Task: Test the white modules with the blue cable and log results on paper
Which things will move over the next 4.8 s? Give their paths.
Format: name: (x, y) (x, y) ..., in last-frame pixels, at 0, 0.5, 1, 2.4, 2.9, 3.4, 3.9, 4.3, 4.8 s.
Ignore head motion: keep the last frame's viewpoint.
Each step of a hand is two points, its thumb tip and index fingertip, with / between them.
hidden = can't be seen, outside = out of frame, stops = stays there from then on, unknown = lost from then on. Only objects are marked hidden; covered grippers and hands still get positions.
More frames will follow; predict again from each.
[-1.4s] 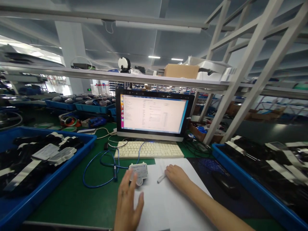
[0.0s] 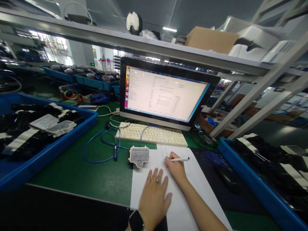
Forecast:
white pen: (178, 160) (178, 160) (178, 159) (180, 173) (180, 160) (187, 160) (185, 163) stops
left hand: (172, 193)/(169, 177) (172, 194)/(169, 177) (172, 193)/(169, 177) (172, 187)/(173, 182) (172, 189)/(173, 182) (177, 208)/(177, 185) stops
right hand: (167, 158)/(171, 163) (168, 158)/(171, 163) (168, 158)/(172, 163) (171, 174)/(170, 162) (168, 155)/(162, 157) (174, 155)/(177, 160) (173, 160)/(177, 165) stops

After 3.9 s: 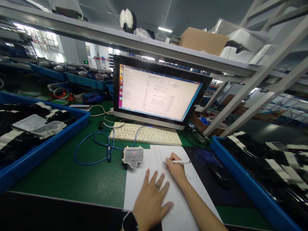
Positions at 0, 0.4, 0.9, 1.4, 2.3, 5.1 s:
white pen: (178, 162) (178, 162) (177, 162) (178, 162) (184, 162) (183, 165)
right hand: (167, 159)/(171, 164) (167, 160)/(171, 165) (168, 160)/(171, 164) (168, 159)/(172, 164) (172, 155)/(175, 161) (276, 162)/(285, 161)

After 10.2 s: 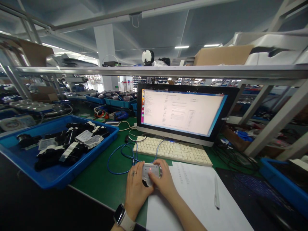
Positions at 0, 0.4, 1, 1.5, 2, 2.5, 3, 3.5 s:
blue cable with probe: (134, 160) (134, 160) (134, 160) (134, 160) (134, 160) (134, 160) (132, 164) (137, 154)
left hand: (146, 181)/(143, 163) (146, 181)/(143, 163) (146, 181)/(143, 163) (146, 181)/(144, 163) (146, 180)/(143, 163) (147, 180)/(144, 163) (134, 161)/(130, 160) (139, 163)/(137, 158)
right hand: (152, 172)/(153, 166) (152, 172)/(153, 165) (152, 172)/(153, 165) (153, 172)/(154, 166) (152, 172)/(153, 166) (152, 173)/(154, 166) (157, 167)/(153, 166) (157, 167)/(154, 166)

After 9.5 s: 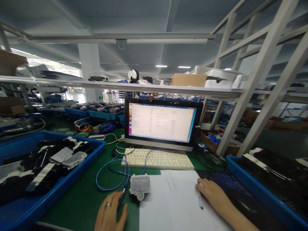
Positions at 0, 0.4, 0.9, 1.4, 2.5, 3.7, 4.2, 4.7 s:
white pen: (200, 196) (196, 193) (183, 181) (181, 188) (181, 188) (186, 187) (192, 186) (192, 186)
left hand: (125, 206)/(124, 194) outside/(176, 218) outside/(181, 218) outside/(179, 218) outside/(179, 218) outside/(179, 218) (177, 225)/(176, 218) unknown
right hand: (206, 186)/(197, 188) (203, 186)/(199, 191) (177, 181)/(177, 184) (175, 189)/(180, 195) (176, 189)/(181, 195) (179, 187)/(184, 193) (181, 183)/(187, 192) (180, 184)/(186, 191)

